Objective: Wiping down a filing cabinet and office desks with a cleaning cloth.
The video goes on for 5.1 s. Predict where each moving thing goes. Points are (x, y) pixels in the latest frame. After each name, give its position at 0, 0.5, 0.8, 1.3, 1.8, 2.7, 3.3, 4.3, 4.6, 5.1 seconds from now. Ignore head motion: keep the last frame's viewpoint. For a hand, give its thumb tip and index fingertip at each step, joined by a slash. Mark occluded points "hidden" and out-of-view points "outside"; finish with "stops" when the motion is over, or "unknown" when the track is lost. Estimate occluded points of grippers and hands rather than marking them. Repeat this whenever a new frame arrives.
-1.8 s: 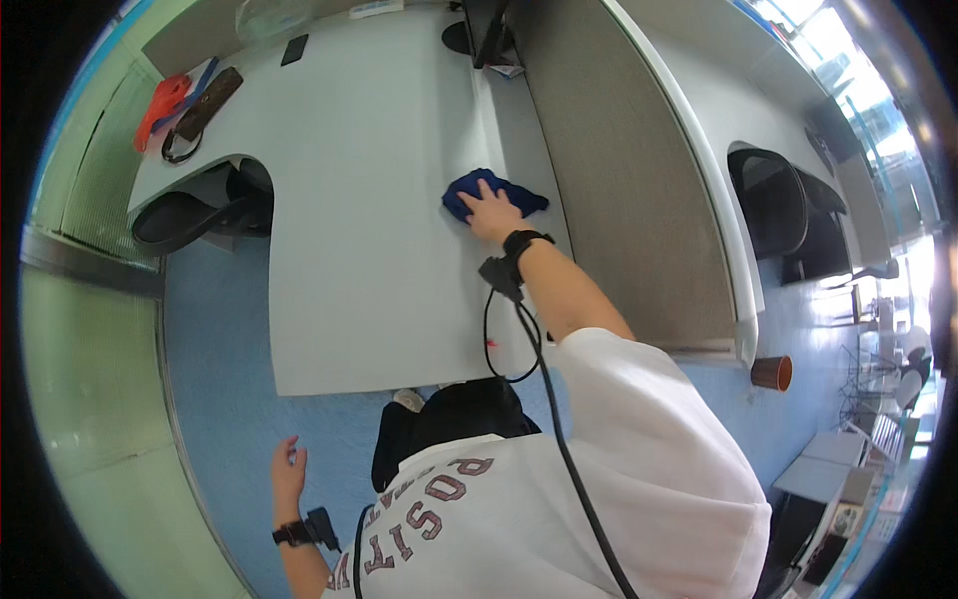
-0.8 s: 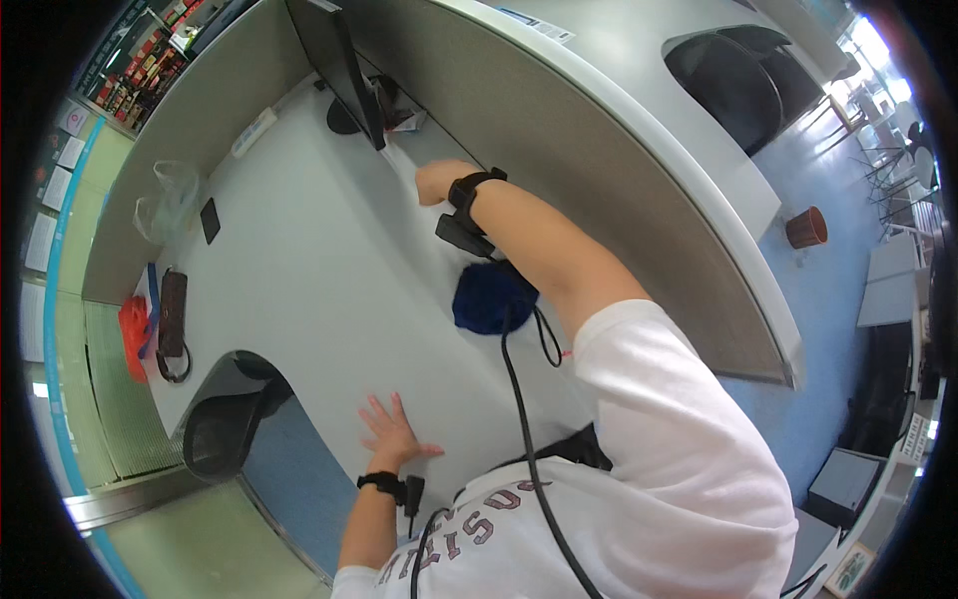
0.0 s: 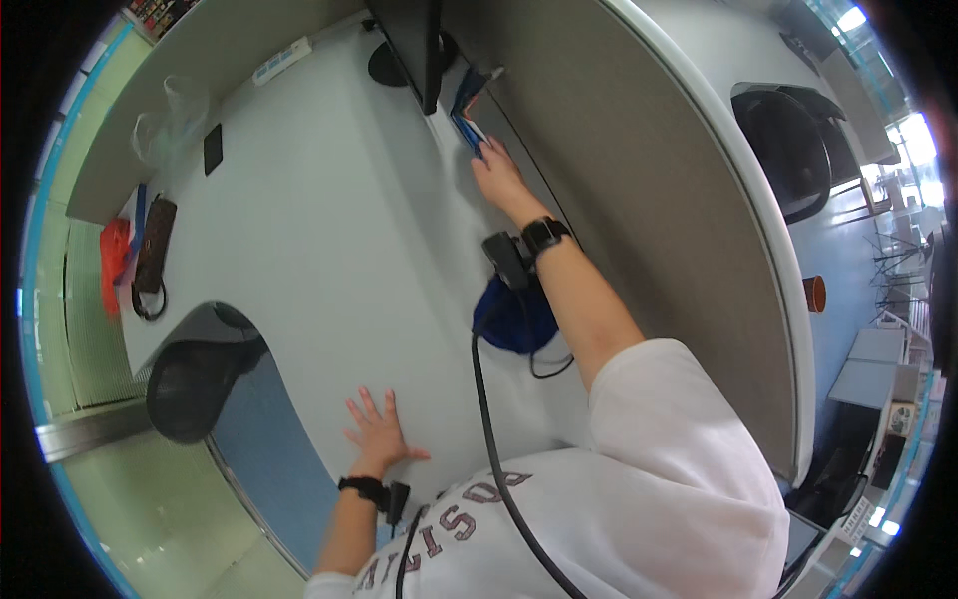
folded colorful brochures: (473, 111) (455, 358) (403, 463) (366, 490) (361, 505) (394, 527) (399, 531) (390, 540) (371, 565) (348, 494)
left hand: (429, 455)/(385, 389) (418, 387)/(392, 338) (389, 431)/(386, 387) (343, 461)/(359, 433) (334, 474)/(350, 445) (350, 501)/(384, 472) (361, 496)/(380, 465) (367, 510)/(379, 476) (354, 514)/(362, 484) (346, 466)/(345, 450)
right hand: (477, 156)/(484, 136) (502, 393)/(483, 357) (476, 460)/(452, 449) (477, 459)/(450, 446) (478, 468)/(450, 457) (485, 443)/(450, 434) (500, 462)/(463, 455) (491, 475)/(459, 468) (449, 546)/(439, 538) (492, 342)/(512, 293)

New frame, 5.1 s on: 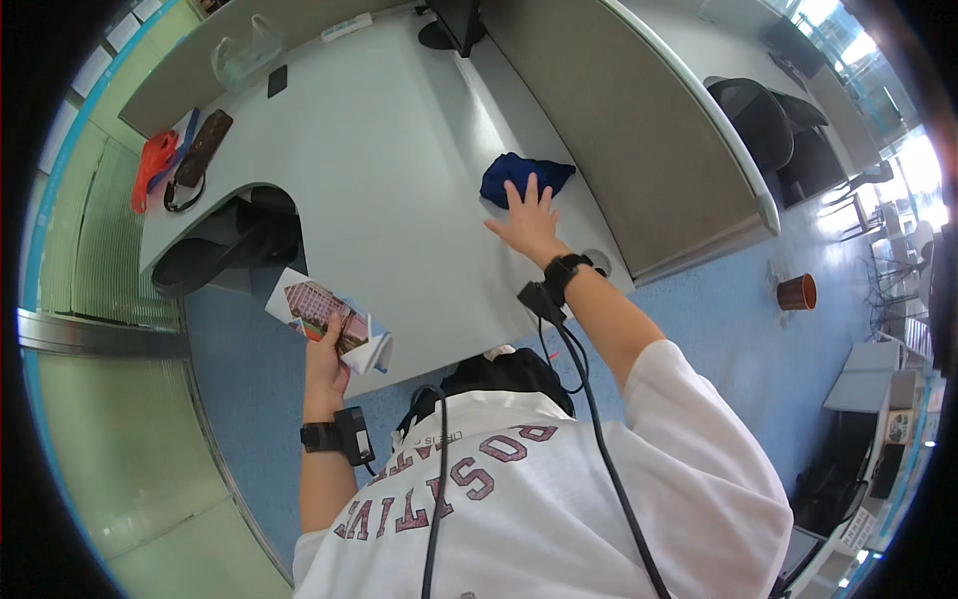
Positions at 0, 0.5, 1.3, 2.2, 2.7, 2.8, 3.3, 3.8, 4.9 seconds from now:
dark blue cleaning cloth: (522, 178) (441, 159) (362, 158) (482, 54) (485, 170) (489, 227) (518, 132) (460, 159) (512, 268)
folded colorful brochures: (329, 319) (338, 321) (346, 317) (394, 331) (384, 269) (369, 284) (325, 370) (324, 380) (337, 342)
left hand: (334, 308)/(337, 299) (341, 322)/(343, 323) (348, 323)/(346, 331) (395, 349)/(353, 317) (378, 276)/(376, 285) (361, 291)/(359, 297) (316, 373)/(311, 372) (316, 383)/(318, 382) (330, 337)/(326, 335)
right hand: (489, 219)/(508, 181) (424, 205)/(432, 161) (366, 194)/(357, 186) (472, 77)/(470, 61) (475, 220)/(465, 186) (490, 285)/(469, 252) (506, 151)/(514, 128) (442, 192)/(442, 166) (521, 299)/(502, 277)

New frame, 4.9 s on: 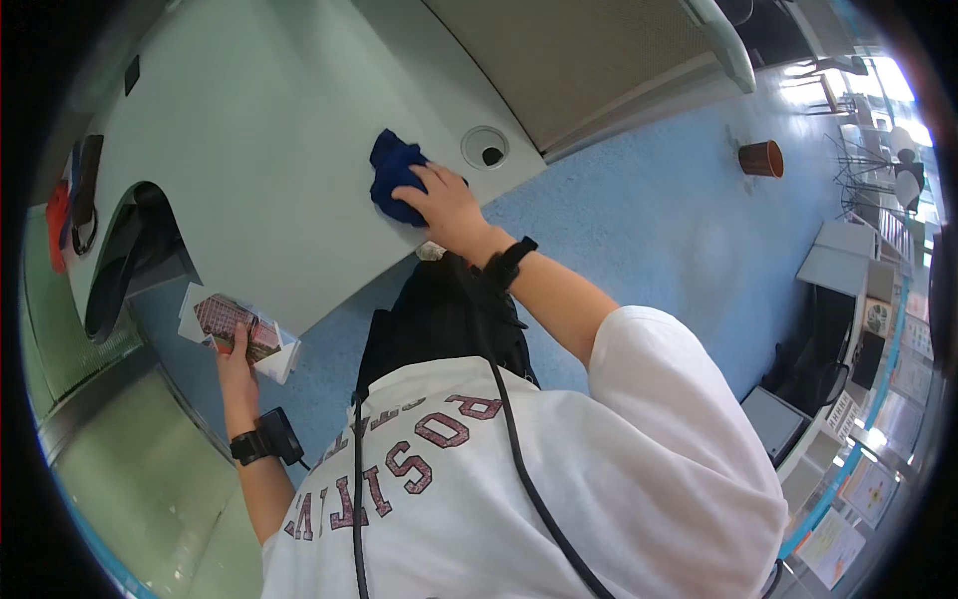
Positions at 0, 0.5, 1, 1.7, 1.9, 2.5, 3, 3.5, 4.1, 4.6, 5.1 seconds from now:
dark blue cleaning cloth: (401, 178) (491, 178) (494, 182) (401, 221) (397, 232) (391, 186) (410, 167) (490, 327) (452, 239) (557, 337) (525, 334)
folded colorful brochures: (239, 331) (239, 334) (235, 333) (317, 93) outside outside stops
left hand: (240, 319)/(240, 314) (242, 314)/(239, 307) (240, 315)/(239, 309) (323, 87)/(325, 80) outside/(297, 13) (325, 409)/(323, 400) (492, 532)/(490, 524) (348, 524)/(345, 511) (283, 517)/(285, 510) (217, 448)/(217, 439) (234, 469)/(240, 465)
right hand: (428, 206)/(397, 189) (495, 218)/(488, 183) (505, 223)/(494, 189) (438, 257)/(405, 231) (434, 267)/(400, 244) (423, 207)/(381, 191) (428, 203)/(399, 167) (509, 358)/(488, 342) (448, 284)/(441, 247) (527, 335)/(569, 324) (502, 335)/(537, 293)

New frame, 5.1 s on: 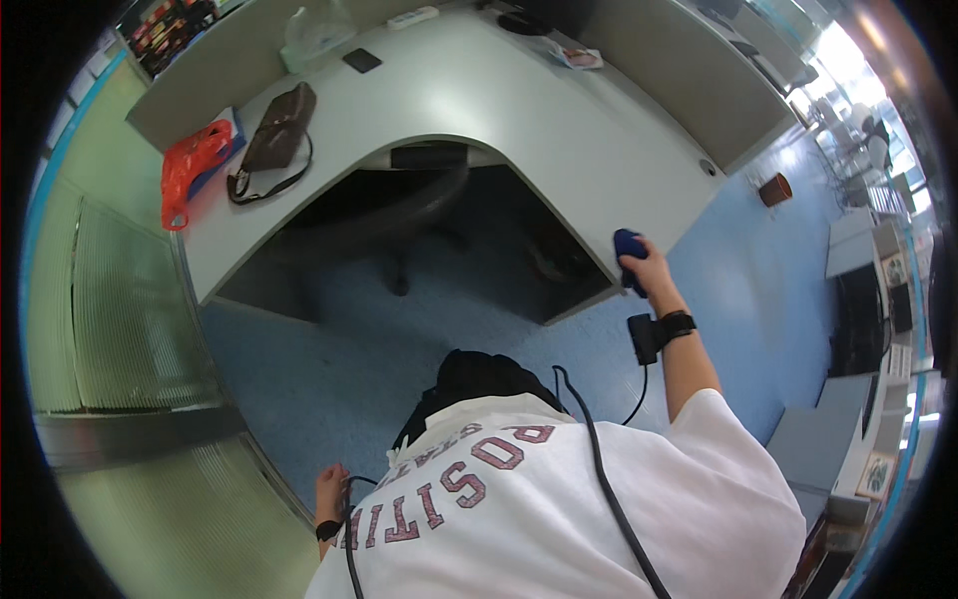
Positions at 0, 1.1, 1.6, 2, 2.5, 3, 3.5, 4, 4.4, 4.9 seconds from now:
dark blue cleaning cloth: (630, 258) (546, 117) (430, 104) (378, 145) (426, 85) (266, 199) (250, 236) (227, 215) (224, 204) (236, 274)
left hand: (336, 460)/(341, 462) (328, 316)/(306, 262) (335, 314)/(310, 263) (325, 313)/(309, 258) (286, 322)/(279, 303) (265, 350)/(260, 337) (267, 465)/(263, 465) (224, 439)/(220, 439) (200, 440)/(202, 438) (158, 361)/(159, 352)
right hand: (619, 253)/(630, 235) (522, 125)/(538, 108) (417, 122)/(417, 100) (385, 158)/(373, 143) (458, 58)/(432, 66) (272, 163)/(270, 180) (237, 231)/(248, 202) (221, 244)/(210, 221) (212, 215)/(210, 198) (231, 296)/(221, 278)

